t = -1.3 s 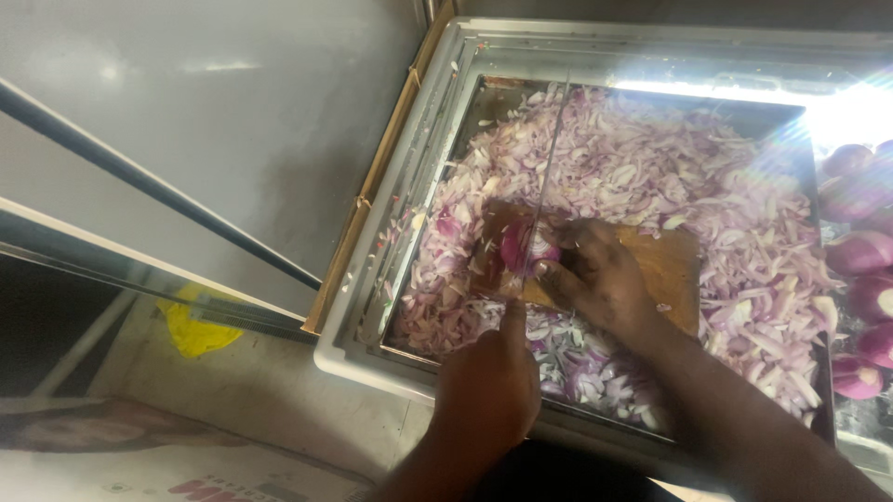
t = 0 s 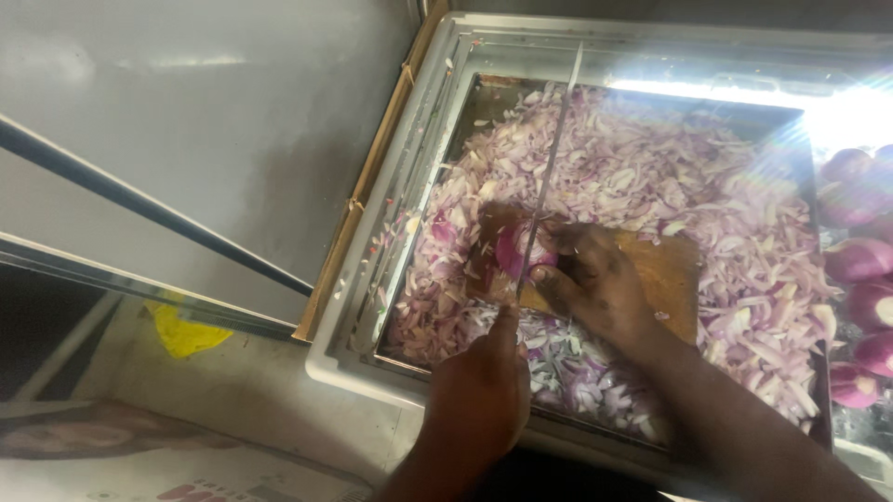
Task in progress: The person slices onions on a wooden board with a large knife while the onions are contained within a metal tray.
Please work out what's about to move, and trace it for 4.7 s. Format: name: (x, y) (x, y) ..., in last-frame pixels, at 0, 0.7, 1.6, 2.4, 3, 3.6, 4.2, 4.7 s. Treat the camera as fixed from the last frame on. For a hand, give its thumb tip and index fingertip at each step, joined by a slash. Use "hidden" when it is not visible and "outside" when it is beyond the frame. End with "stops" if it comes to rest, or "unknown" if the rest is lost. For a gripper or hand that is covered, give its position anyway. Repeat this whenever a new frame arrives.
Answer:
large knife with blue handle: (541, 199) (541, 206) (538, 215) (519, 276) (531, 205) (550, 211) (545, 205) (549, 219)
left hand: (522, 361)/(508, 308) (528, 367)/(508, 306) (524, 353)/(506, 298) (499, 426)/(480, 353) (516, 355)/(505, 303) (535, 366)/(515, 299) (527, 345)/(516, 293) (535, 365)/(519, 308)

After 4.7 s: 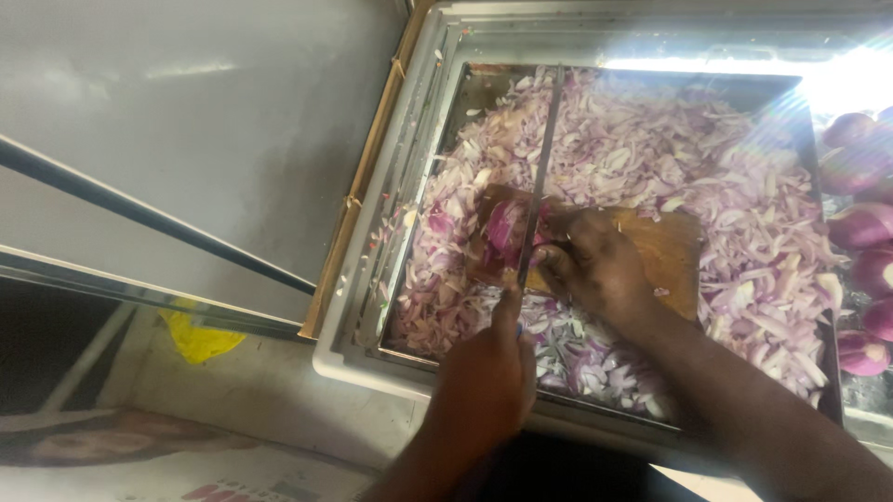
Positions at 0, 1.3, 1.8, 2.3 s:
large knife with blue handle: (536, 202) (534, 182) (485, 185) (519, 218)
left hand: (532, 349)/(512, 293) (519, 330)/(503, 283) (483, 326)/(467, 275) (486, 327)/(486, 277)
right hand: (545, 250)/(548, 233) (540, 244)/(545, 222) (529, 250)/(538, 187) (512, 265)/(548, 203)

